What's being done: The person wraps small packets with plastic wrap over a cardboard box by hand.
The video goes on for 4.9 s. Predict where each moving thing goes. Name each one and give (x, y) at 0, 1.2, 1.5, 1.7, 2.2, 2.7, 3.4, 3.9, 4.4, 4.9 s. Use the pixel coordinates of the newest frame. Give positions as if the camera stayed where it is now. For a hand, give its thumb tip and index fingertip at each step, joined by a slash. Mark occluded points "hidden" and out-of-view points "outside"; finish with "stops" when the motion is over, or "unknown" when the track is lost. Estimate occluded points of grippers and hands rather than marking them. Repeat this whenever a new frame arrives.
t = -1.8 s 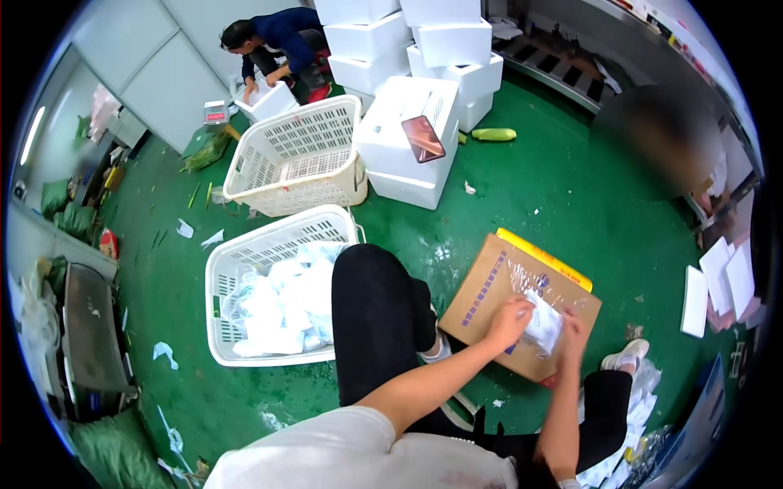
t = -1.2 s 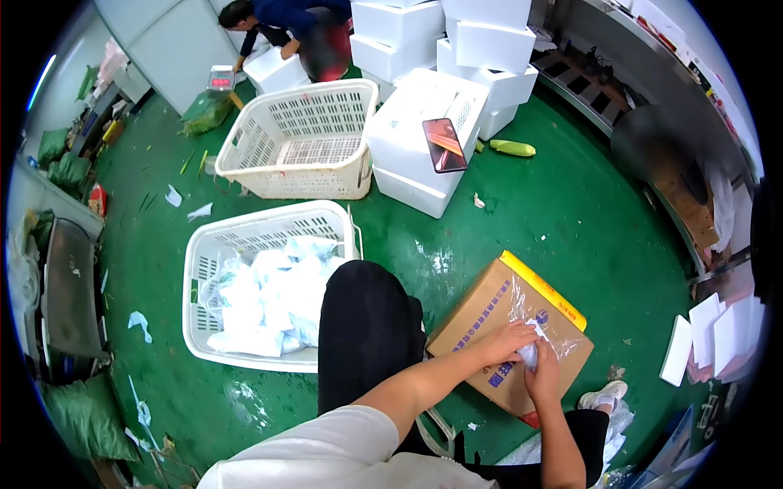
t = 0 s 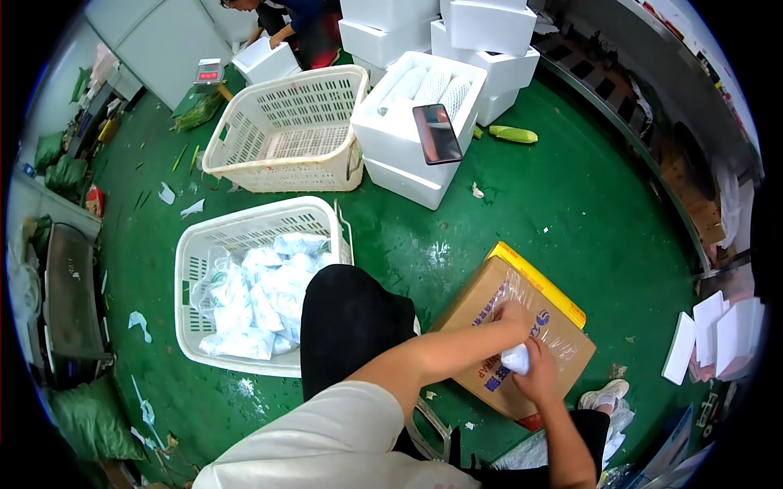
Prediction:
small white packet: (516, 358) (502, 440) (504, 450) (513, 448) (526, 437) (521, 389) (244, 280) hidden hidden hidden
left hand: (532, 326)/(524, 323) (526, 372)/(537, 358) (516, 423)/(515, 408) (509, 410)/(510, 408) (517, 392)/(530, 403) (501, 378)/(522, 362) (223, 281)/(246, 270) (397, 250)/(404, 233) (528, 359)/(542, 339) (509, 367)/(524, 342)
right hand: (515, 374)/(526, 340) (511, 436)/(500, 428) (514, 433)/(508, 426) (570, 425)/(568, 409) (582, 447)/(577, 395) (545, 381)/(550, 363) (560, 421)/(568, 410) (600, 462)/(612, 455) (576, 476)/(574, 483) (606, 447)/(598, 444)

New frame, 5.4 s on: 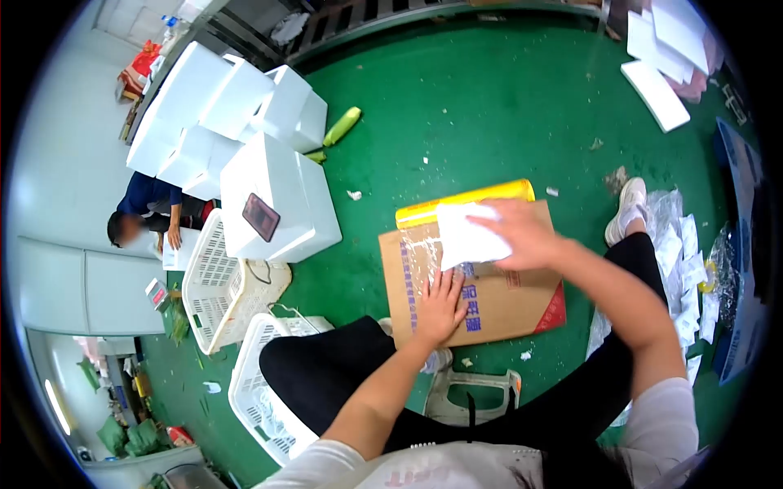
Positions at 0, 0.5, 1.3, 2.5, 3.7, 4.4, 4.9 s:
small white packet: (471, 233) (465, 243) (470, 312) (459, 296) (459, 292) (482, 383) (475, 360)
clear plastic wrap sheet: (428, 247) (454, 252) (442, 313) (434, 268) (456, 243) (473, 245) (473, 245)
left hand: (466, 305)/(460, 275) (417, 280)/(393, 276) (398, 340)/(400, 346) (443, 297)/(427, 262) (475, 250)/(479, 238) (462, 270)/(459, 245) (434, 355)/(453, 351)
right hand: (506, 257)/(480, 215) (515, 257)/(533, 257) (554, 313)/(552, 320) (464, 320)/(449, 289) (454, 305)/(437, 279) (473, 384)/(473, 378) (474, 335)/(475, 311)

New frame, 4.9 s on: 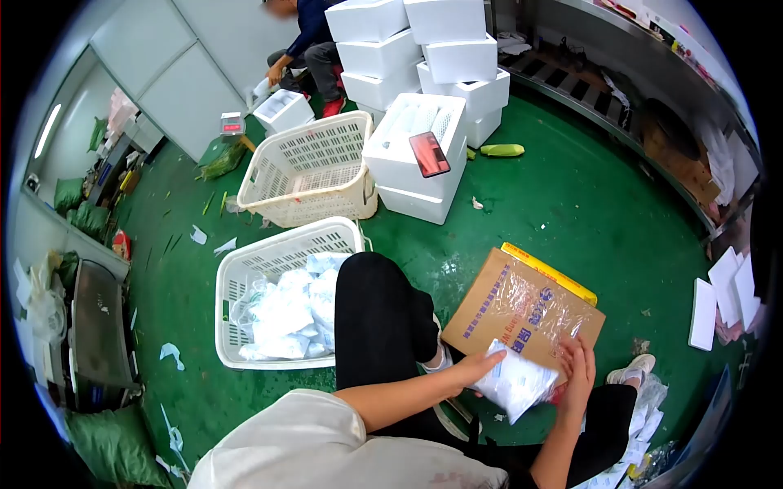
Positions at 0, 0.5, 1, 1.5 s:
small white packet: (515, 381) (382, 313) hidden hidden
left hand: (507, 355)/(510, 364) (347, 304)/(378, 304) (316, 217)/(323, 219) (473, 275)/(470, 270)
right hand: (566, 351)/(564, 340) (545, 382)/(571, 356) (585, 478)/(583, 485) (599, 474)/outside

